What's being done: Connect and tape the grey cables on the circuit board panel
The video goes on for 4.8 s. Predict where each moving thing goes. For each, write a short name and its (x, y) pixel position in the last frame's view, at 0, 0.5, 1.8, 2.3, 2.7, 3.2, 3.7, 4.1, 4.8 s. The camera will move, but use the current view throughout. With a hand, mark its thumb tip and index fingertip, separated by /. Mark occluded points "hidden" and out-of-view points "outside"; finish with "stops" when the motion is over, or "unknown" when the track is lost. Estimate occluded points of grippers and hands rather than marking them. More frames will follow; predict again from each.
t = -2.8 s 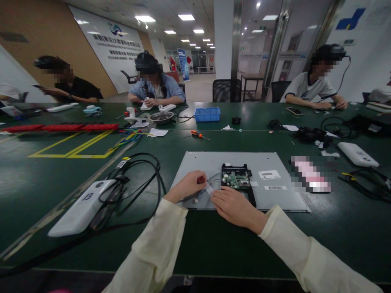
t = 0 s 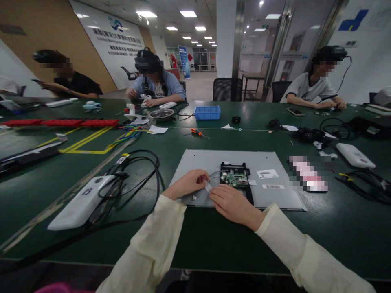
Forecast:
long white tape strip: (208, 187) (210, 187) (198, 177) (201, 177) (203, 178) (204, 176) hidden hidden hidden
small white tape piece: (252, 182) (252, 182) (252, 182) (253, 180) (259, 184) (263, 175) stops
small white tape piece: (232, 172) (232, 172) (232, 172) (232, 172) (232, 172) (232, 172) (229, 164) (227, 158) (224, 152)
left hand: (205, 184)/(209, 182) (206, 184)/(210, 182) (197, 173)/(202, 172) (198, 169)/(203, 163) (203, 170)/(207, 165) (205, 172)/(208, 168) (218, 166)/(222, 162) (231, 162)/(230, 160) (223, 152)/(223, 147)
right hand: (215, 204)/(208, 199) (216, 204)/(210, 199) (252, 173)/(247, 172) (256, 185)/(255, 182) (261, 179)/(261, 177) (266, 173)/(265, 170) (240, 185)/(236, 174) stops

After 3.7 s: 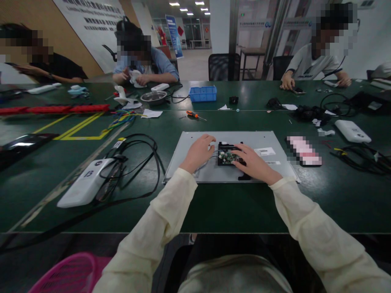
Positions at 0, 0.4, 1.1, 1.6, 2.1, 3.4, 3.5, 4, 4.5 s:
small white tape piece: (224, 144) (222, 139) (218, 133) (220, 138) stops
left hand: (213, 145)/(217, 142) (226, 143)/(225, 140) (218, 132)/(217, 128) (229, 149)/(225, 139) (230, 151)/(226, 143) (228, 149)/(227, 146) (228, 149)/(227, 146) stops
right hand: (235, 162)/(230, 152) (234, 164)/(230, 154) (233, 163)/(230, 154) (234, 163)/(230, 154) (243, 153)/(239, 147) (264, 146)/(263, 147) (265, 144)/(265, 142) (229, 141)/(226, 137) (224, 137)/(225, 139)

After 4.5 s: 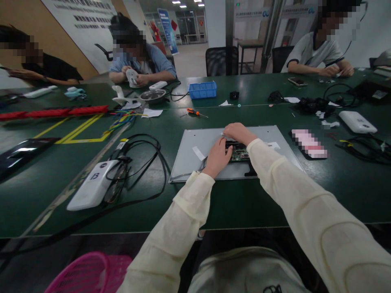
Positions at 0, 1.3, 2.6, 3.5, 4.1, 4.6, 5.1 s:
small white tape piece: (223, 134) (237, 139) stops
left hand: (231, 146)/(228, 140) (231, 147)/(229, 140) (232, 147)/(230, 141) (232, 147)/(230, 140) (232, 146)/(231, 137) (244, 155)/(247, 148) (244, 155)/(247, 149)
right hand: (227, 133)/(228, 135) (240, 140)/(242, 141) (240, 140)/(237, 140) (243, 141)/(239, 141) (265, 141)/(260, 137) (269, 148)/(265, 144) (260, 149)/(258, 146)

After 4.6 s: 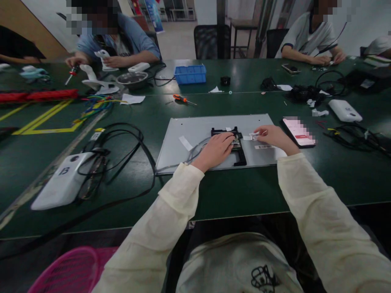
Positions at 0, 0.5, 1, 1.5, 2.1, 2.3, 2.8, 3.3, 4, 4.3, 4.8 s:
long white tape strip: (186, 143) (186, 143) (186, 143) (186, 143) (186, 143) (187, 143) (188, 144) (197, 150) (199, 155) stops
small white tape piece: (253, 135) (249, 138) (245, 141) (244, 144) (245, 144) (245, 144) hidden hidden (245, 146) stops
left hand: (233, 146)/(237, 139) (233, 146)/(236, 140) (233, 146)/(236, 142) (238, 152)/(245, 145) (235, 149)/(243, 141) (198, 133)/(202, 123) (184, 142)/(187, 137) (192, 141)/(191, 139) (199, 153)/(199, 152) (199, 153)/(198, 150) (194, 150)/(196, 149)
right hand: (258, 138)/(255, 134) (249, 140)/(248, 137) (246, 140)/(246, 141) (243, 144)/(243, 144) (248, 141)/(246, 142) (245, 138)/(243, 138) (234, 147)/(229, 147) (228, 150)/(219, 147) (201, 182)/(197, 166) (203, 178)/(198, 167) (204, 176)/(202, 171)

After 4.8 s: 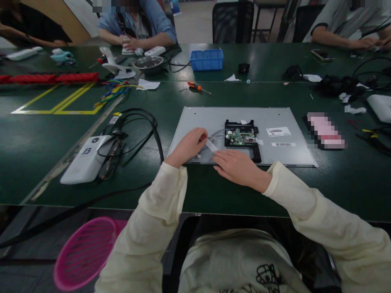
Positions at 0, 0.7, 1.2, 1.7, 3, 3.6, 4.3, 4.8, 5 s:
long white tape strip: (211, 146) (212, 145) (208, 143) (207, 142) (199, 135) (198, 134) (197, 137) stops
small white tape piece: (260, 142) (260, 142) (260, 142) (260, 142) (260, 142) (268, 136) (274, 132) stops
small white tape piece: (244, 122) (244, 122) (244, 122) (244, 122) (244, 122) (244, 122) (256, 122) (267, 122) (272, 122)
left hand: (206, 140)/(208, 140) (207, 136)/(209, 136) (205, 166)/(212, 162) (211, 156)/(215, 147) (202, 145)/(207, 144) (200, 140)/(202, 138) (244, 123)/(243, 124) (258, 114)/(258, 118) (263, 121)/(262, 124)
right hand: (215, 168)/(213, 163) (219, 164)/(216, 163) (218, 166)/(213, 163) (220, 165)/(215, 164) (268, 137)/(265, 135) (271, 138)/(269, 135) (273, 127)/(269, 127) (274, 125)/(270, 126) (280, 122)/(275, 124)

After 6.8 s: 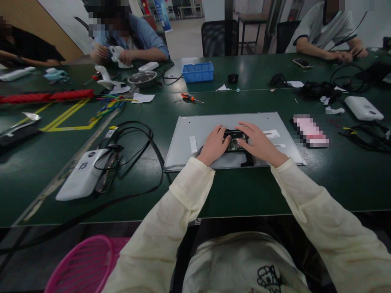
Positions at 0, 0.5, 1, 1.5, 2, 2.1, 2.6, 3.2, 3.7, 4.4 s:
left hand: (229, 136)/(228, 129) (227, 137)/(225, 129) (228, 141)/(223, 131) (228, 144)/(224, 135) (230, 144)/(222, 129) (224, 139)/(218, 126) (201, 132)/(207, 124) (216, 141)/(204, 152) (221, 145)/(209, 154) (221, 139)/(214, 129)
right hand: (240, 140)/(234, 128) (235, 146)/(230, 134) (234, 150)/(230, 140) (235, 154)/(230, 143) (233, 157)/(233, 135) (234, 154)/(236, 131) (259, 133)/(249, 123) (243, 145)/(257, 153) (242, 148)/(256, 156) (237, 149)/(236, 136)

